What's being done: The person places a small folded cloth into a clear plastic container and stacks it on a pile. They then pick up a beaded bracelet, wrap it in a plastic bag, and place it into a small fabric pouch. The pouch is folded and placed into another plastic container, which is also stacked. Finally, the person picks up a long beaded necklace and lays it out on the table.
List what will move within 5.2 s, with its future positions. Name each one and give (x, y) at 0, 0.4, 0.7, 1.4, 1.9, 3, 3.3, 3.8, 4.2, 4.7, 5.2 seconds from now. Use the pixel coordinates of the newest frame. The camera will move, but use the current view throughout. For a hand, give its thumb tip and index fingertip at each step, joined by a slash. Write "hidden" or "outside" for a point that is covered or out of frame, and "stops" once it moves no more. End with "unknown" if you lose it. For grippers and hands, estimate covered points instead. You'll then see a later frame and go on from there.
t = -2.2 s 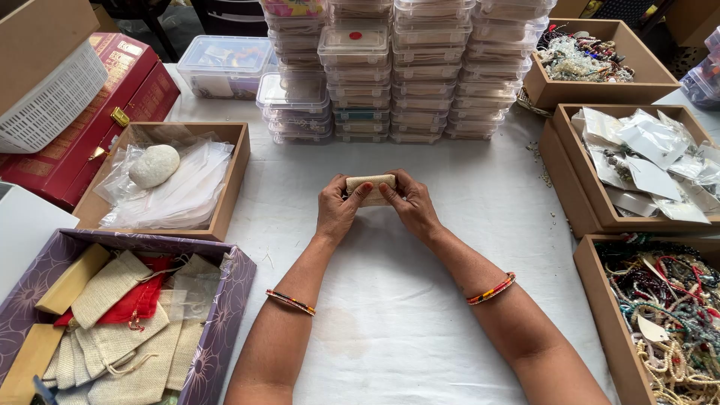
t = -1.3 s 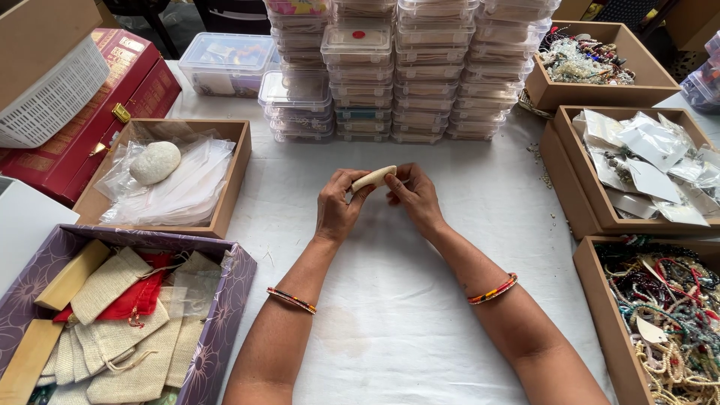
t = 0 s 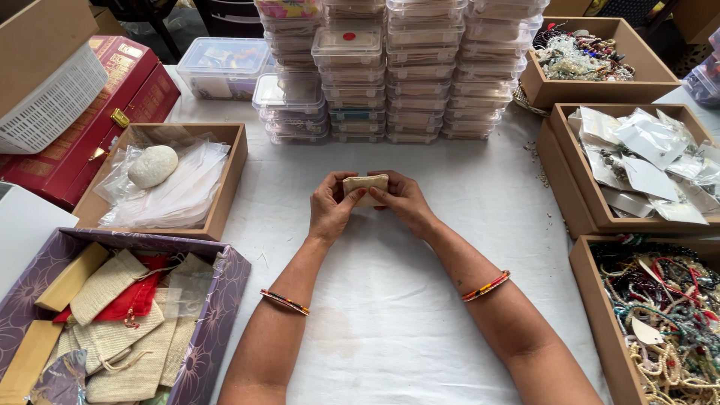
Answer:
folded beige fabric pouch: (366, 186) (373, 186) (373, 184) (360, 190) (370, 195) (390, 154) (374, 150) (362, 151) (364, 157) (362, 159) (414, 122)
clear plastic container with red dot: hidden hidden hidden hidden hidden (346, 172) (341, 167) (337, 175) (340, 188) (336, 183) (353, 188)
left hand: (364, 189)/(357, 177) (361, 190)/(363, 174) (362, 192)/(359, 180) outside outside (335, 182)/(343, 156) (340, 181)/(318, 152) (339, 183)/(325, 164) (344, 193)/(330, 183) (342, 189)/(325, 161) (352, 217)/(335, 162)
right hand: (372, 189)/(368, 177) (372, 192)/(367, 180) (372, 191)/(367, 178) (364, 190)/(365, 183) (376, 193)/(375, 186) (396, 165)/(383, 152) (367, 173)/(369, 158) (365, 170)/(368, 161) (366, 174)/(368, 164) (366, 178)/(367, 170) (405, 146)/(403, 141)

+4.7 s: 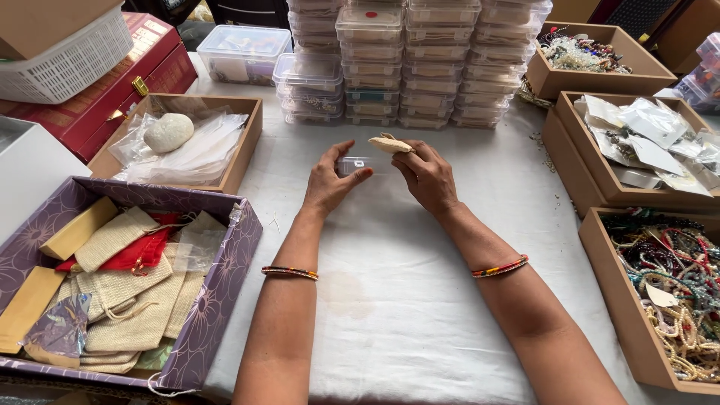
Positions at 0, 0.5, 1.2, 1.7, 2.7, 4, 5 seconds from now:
folded beige fabric pouch: (390, 144) (438, 113) (376, 178) (371, 176) (375, 167) hidden hidden
clear plastic container with red dot: (366, 165) (378, 174) (378, 178) (373, 173) (375, 165) (358, 3) (352, 10)
left hand: (372, 169)/(354, 147) (376, 200)/(363, 149) (378, 205)/(365, 146) (378, 194)/(354, 154) (367, 171)/(369, 154) (345, 143)/(347, 157) (347, 150)/(346, 159)
right hand: (393, 161)/(395, 154) (429, 135)/(427, 130) (387, 171)/(386, 163) (379, 168)/(390, 148) (379, 174)/(389, 163) (383, 11)/(384, 7) (336, 79)/(330, 34)

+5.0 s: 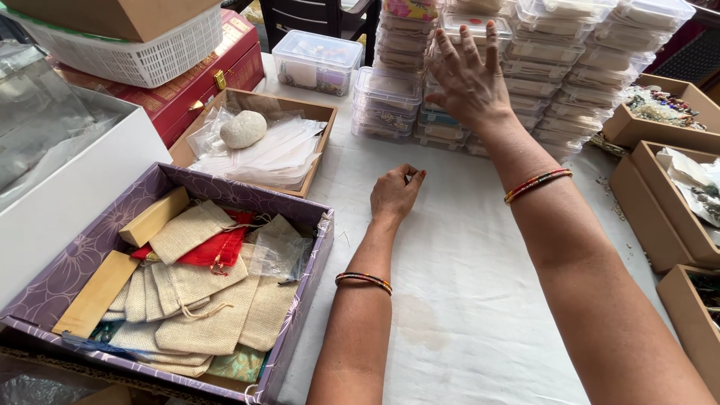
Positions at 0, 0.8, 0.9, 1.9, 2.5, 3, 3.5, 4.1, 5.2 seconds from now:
black beaded bracelet: hidden hidden hidden outside (452, 217) (441, 203) (446, 206) stops
left hand: (424, 171)/(419, 179) (413, 184)/(407, 187) (414, 185)/(408, 188) (413, 187)/(409, 190) (424, 189)/(415, 188) (414, 196)/(415, 190) (420, 203)/(433, 202) (437, 188)/(440, 185) (446, 210)/(442, 187)
right hand: (425, 99)/(429, 54) outside outside outside (499, 196)/(502, 185) (471, 206)/(478, 205) (457, 221)/(458, 213) (453, 227)/(453, 204) (458, 212)/(466, 188)

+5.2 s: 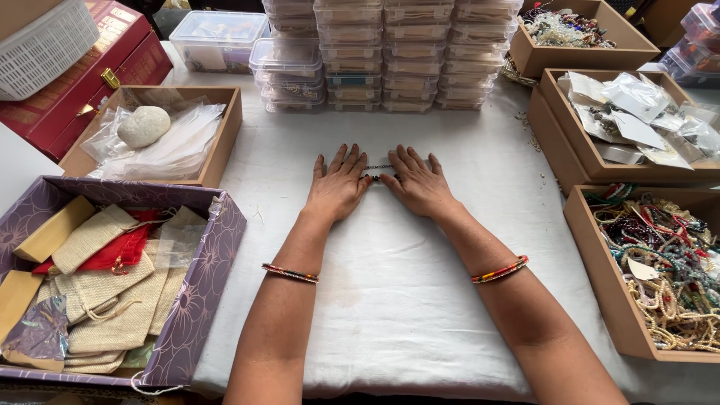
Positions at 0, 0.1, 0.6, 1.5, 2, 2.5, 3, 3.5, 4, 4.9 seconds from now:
black beaded bracelet: (377, 173) (378, 172) (376, 175) (382, 174) (353, 160) (377, 177) (362, 161) (368, 164) (378, 167) (371, 163)
left hand: (371, 178)/(366, 155) (369, 178)/(366, 156) (364, 178)/(366, 174) (375, 165)/(374, 168) (333, 139)/(344, 130) (364, 150)/(375, 175) (354, 158)/(360, 135) (375, 172)/(369, 161) (384, 174)/(380, 169) (372, 171)/(374, 162)
right hand: (383, 178)/(391, 152) (390, 173)/(397, 150) (383, 172)/(384, 152) (397, 146)/(389, 149) (366, 185)/(369, 174) (377, 162)/(386, 153) (370, 179)/(378, 170) (382, 177)/(376, 172) (390, 162)/(393, 157) (379, 176)/(379, 166)

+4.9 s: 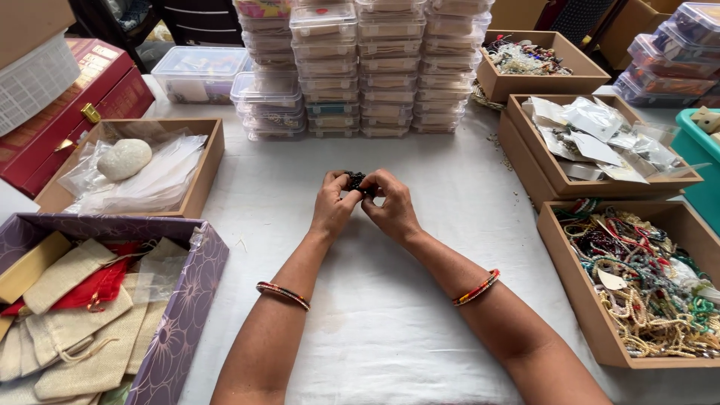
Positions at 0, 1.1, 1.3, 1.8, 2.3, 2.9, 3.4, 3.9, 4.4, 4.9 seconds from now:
black beaded bracelet: (357, 182) (362, 194) (361, 192) (366, 189) (366, 188) (356, 196) (367, 194) (366, 183) (365, 188) (364, 200)
left hand: (358, 189)/(360, 181) (367, 205)/(365, 196) (370, 206)/(364, 196) (363, 199)/(362, 185) (346, 178)/(344, 177) (355, 181)/(351, 168) (349, 194)/(328, 142) (356, 182)/(355, 172) (374, 196)/(364, 180) (356, 179)/(358, 173)
right hand: (365, 193)/(364, 184) (371, 204)/(360, 186) (367, 201)/(361, 185) (370, 193)/(368, 180) (375, 192)/(371, 179) (360, 200)/(357, 189) (368, 195)/(363, 185) (369, 190)/(367, 180) (369, 194)/(369, 182) (371, 186)/(370, 170)

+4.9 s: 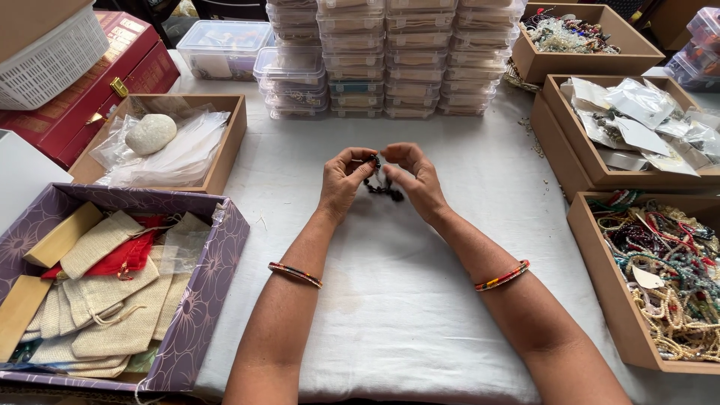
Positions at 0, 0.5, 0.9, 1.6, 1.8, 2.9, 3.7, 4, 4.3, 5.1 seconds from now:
black beaded bracelet: (380, 183) (383, 189) (384, 189) (382, 184) (382, 183) (385, 174) (373, 170) (386, 183) (391, 183) (369, 173)
left hand: (373, 162)/(376, 156) (380, 166)/(382, 163) (377, 166)/(380, 161) (369, 153)/(374, 163) (367, 158)/(365, 156) (366, 157)/(362, 147) (367, 152)/(373, 145) (375, 166)/(370, 165) (384, 164)/(382, 181) (359, 150)/(373, 160)
right hand: (388, 169)/(388, 153) (397, 160)/(392, 163) (391, 168)/(389, 170) (390, 170)/(394, 161) (394, 165)/(394, 162) (401, 156)/(397, 159) (377, 183)/(376, 174) (391, 171)/(394, 158) (390, 168)/(402, 164) (376, 197)/(381, 182)

